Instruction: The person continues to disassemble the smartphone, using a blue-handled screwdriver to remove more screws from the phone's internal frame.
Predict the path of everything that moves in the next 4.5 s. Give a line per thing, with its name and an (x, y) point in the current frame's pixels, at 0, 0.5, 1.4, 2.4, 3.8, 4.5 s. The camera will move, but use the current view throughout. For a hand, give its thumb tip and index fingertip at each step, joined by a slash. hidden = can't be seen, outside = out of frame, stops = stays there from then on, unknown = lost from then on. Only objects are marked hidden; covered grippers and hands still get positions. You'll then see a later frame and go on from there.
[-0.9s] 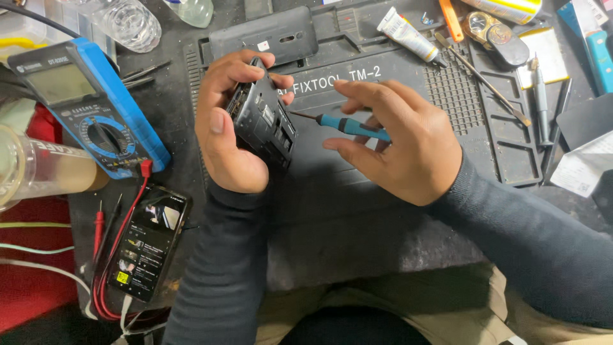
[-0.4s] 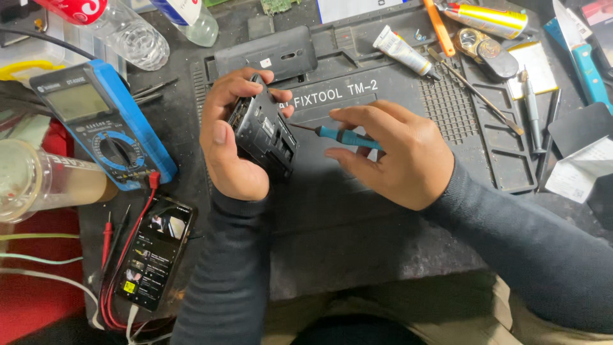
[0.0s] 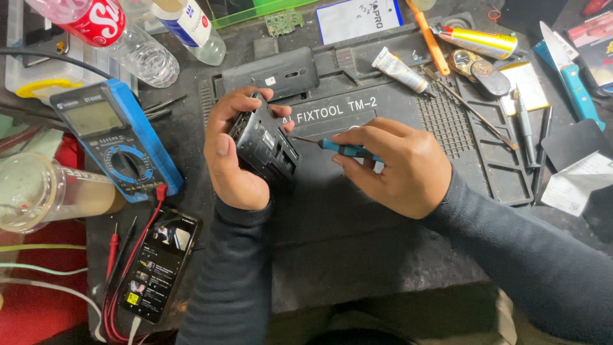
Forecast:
black smartphone with exposed internals: (261, 144) (252, 143) (189, 151) (194, 148) (177, 148) (188, 143)
black plastic inner phone frame: (267, 141) (257, 141) (191, 146) (195, 145) (177, 144) (188, 139)
blue-handled screwdriver: (347, 149) (371, 117) hidden hidden hidden hidden
curved silver tweezers: (377, 165) (392, 136) (357, 147) (338, 122) stops
left hand: (227, 138)/(258, 110) (208, 125)/(239, 100) (98, 144)/(137, 105) (106, 144)/(143, 104) (81, 149)/(118, 104) (94, 142)/(125, 100)
right hand: (339, 159)/(336, 141) (369, 123)/(370, 111) (379, 145)/(383, 140) (345, 165)/(345, 166) (288, 112)/(290, 116) (268, 63)/(282, 65)

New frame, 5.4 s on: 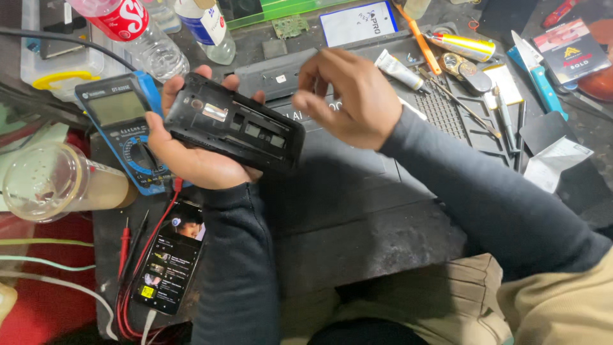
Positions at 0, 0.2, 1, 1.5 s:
black smartphone with exposed internals: (235, 126) (254, 134) (252, 130) (264, 131)
black plastic inner phone frame: (236, 123) (256, 131) (329, 49) (314, 59)
left hand: (152, 118)/(182, 84) (175, 119)/(203, 87) (167, 119)/(207, 81) (183, 116)/(224, 85)
right hand: (295, 103)/(305, 87) (298, 199)/(301, 103) (366, 81)/(368, 49) (331, 92)/(344, 45)

